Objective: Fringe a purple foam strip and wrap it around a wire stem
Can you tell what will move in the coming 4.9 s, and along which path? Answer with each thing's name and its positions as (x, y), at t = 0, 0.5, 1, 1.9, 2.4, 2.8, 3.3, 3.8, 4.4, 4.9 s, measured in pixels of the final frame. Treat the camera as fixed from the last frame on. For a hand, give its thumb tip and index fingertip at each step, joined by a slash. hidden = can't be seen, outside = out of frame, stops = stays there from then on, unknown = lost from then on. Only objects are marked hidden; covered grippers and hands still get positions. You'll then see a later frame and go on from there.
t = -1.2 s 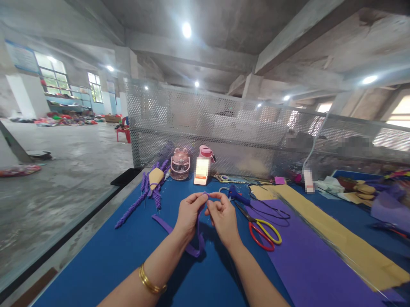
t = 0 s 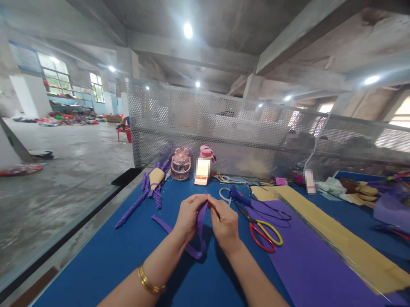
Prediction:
purple foam strip: (202, 254) (203, 254) (202, 256) (201, 253) (204, 249) (205, 249) (205, 250) (206, 250) (204, 248) (203, 245)
left hand: (209, 196)/(210, 197) (207, 195)/(209, 199) (210, 197)/(212, 199) (211, 198)/(211, 200) (212, 198)/(211, 204) (210, 197)/(209, 203) (208, 197)/(209, 202) (212, 199)/(213, 202) (214, 203)/(214, 199) (215, 203)/(214, 200)
right hand: (213, 206)/(204, 196) (210, 205)/(206, 201) (211, 198)/(209, 206) (213, 199)/(210, 205) (213, 202)/(210, 207) (210, 204)/(209, 204) (211, 201)/(206, 203) (214, 199)/(213, 207) (217, 200)/(214, 204) (218, 200)/(215, 204)

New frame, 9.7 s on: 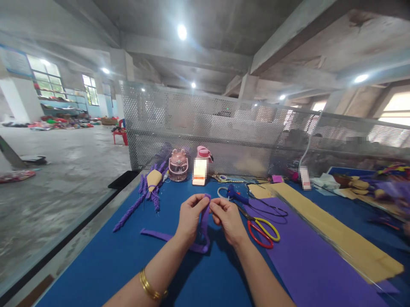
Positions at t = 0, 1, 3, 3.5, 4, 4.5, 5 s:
purple foam strip: (203, 249) (202, 250) (182, 264) (189, 249) (186, 252) stops
thin wire stem: hidden hidden hidden (221, 246) (213, 246) stops
left hand: (209, 198)/(209, 198) (209, 198)/(208, 200) (165, 243)/(167, 232) (206, 206)/(206, 204) (201, 202)/(200, 205) stops
right hand: (210, 202)/(209, 208) (209, 203)/(208, 205) (207, 202)/(207, 205) (207, 202)/(207, 205) (200, 203)/(199, 207) (201, 207)/(196, 200) (201, 208)/(195, 201)

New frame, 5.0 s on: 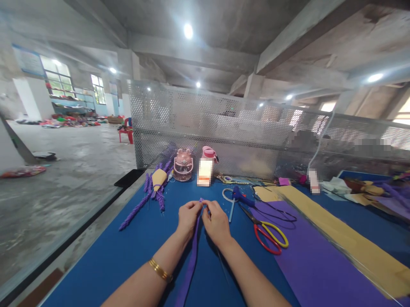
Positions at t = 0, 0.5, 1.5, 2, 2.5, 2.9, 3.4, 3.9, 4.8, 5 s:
right hand: (207, 210)/(200, 202) (206, 211)/(200, 201) (209, 210)/(202, 203) (208, 212)/(202, 204) (208, 213)/(202, 205) (207, 213)/(202, 205) (205, 212)/(202, 205) (205, 210)/(204, 215) stops

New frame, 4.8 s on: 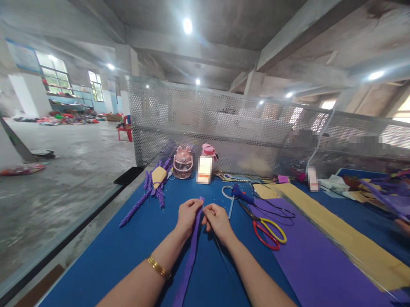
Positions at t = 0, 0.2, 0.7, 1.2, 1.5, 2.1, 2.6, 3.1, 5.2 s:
thin wire stem: (217, 241) (217, 241) (217, 242) (224, 242) (222, 243) (222, 245) (227, 247) stops
blue hot glue gun: (242, 194) (242, 194) (242, 194) (242, 194) (242, 194) (242, 194) (242, 194) (242, 194) (253, 190)
thin white tape roll: (228, 192) (228, 192) (228, 192) (228, 192) (228, 192) (228, 192) (228, 192) (228, 192) (237, 185)
left hand: (204, 200)/(203, 204) (204, 199)/(202, 205) (203, 200)/(202, 204) (202, 199)/(200, 204) (202, 200)/(200, 205) (201, 200)/(199, 205) (203, 202)/(202, 207) (212, 208)/(209, 215) (205, 206)/(206, 209)
right hand: (204, 207)/(203, 213) (203, 209)/(203, 214) (205, 211)/(203, 217) (212, 210)/(209, 215) (212, 215)/(209, 218) (211, 216)/(209, 217) (214, 203)/(211, 207) (213, 204)/(211, 209) (248, 194)/(248, 204)

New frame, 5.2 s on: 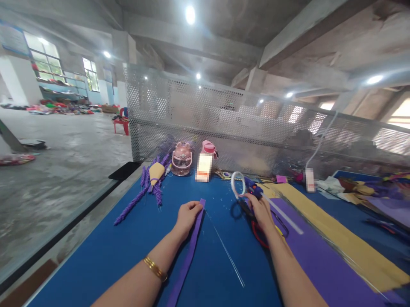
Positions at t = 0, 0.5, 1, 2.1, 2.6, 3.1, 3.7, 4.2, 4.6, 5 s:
purple foam strip: (189, 255) (185, 254) (200, 244) (204, 236) (168, 243) (155, 275) (185, 264) (188, 259) stops
blue hot glue gun: (254, 191) (244, 195) hidden (264, 191) (257, 192) (251, 194) (223, 219) (219, 222) stops
thin white tape roll: (238, 185) (227, 195) (228, 191) (226, 191) stops
left hand: (204, 205)/(205, 208) (205, 203)/(206, 205) (226, 196)/(224, 200) (228, 191)/(225, 193) (156, 164)/(162, 167) (179, 215)/(174, 216) (203, 213)/(202, 215) stops
right hand: (249, 194)/(249, 205) (239, 199)/(238, 198) unknown

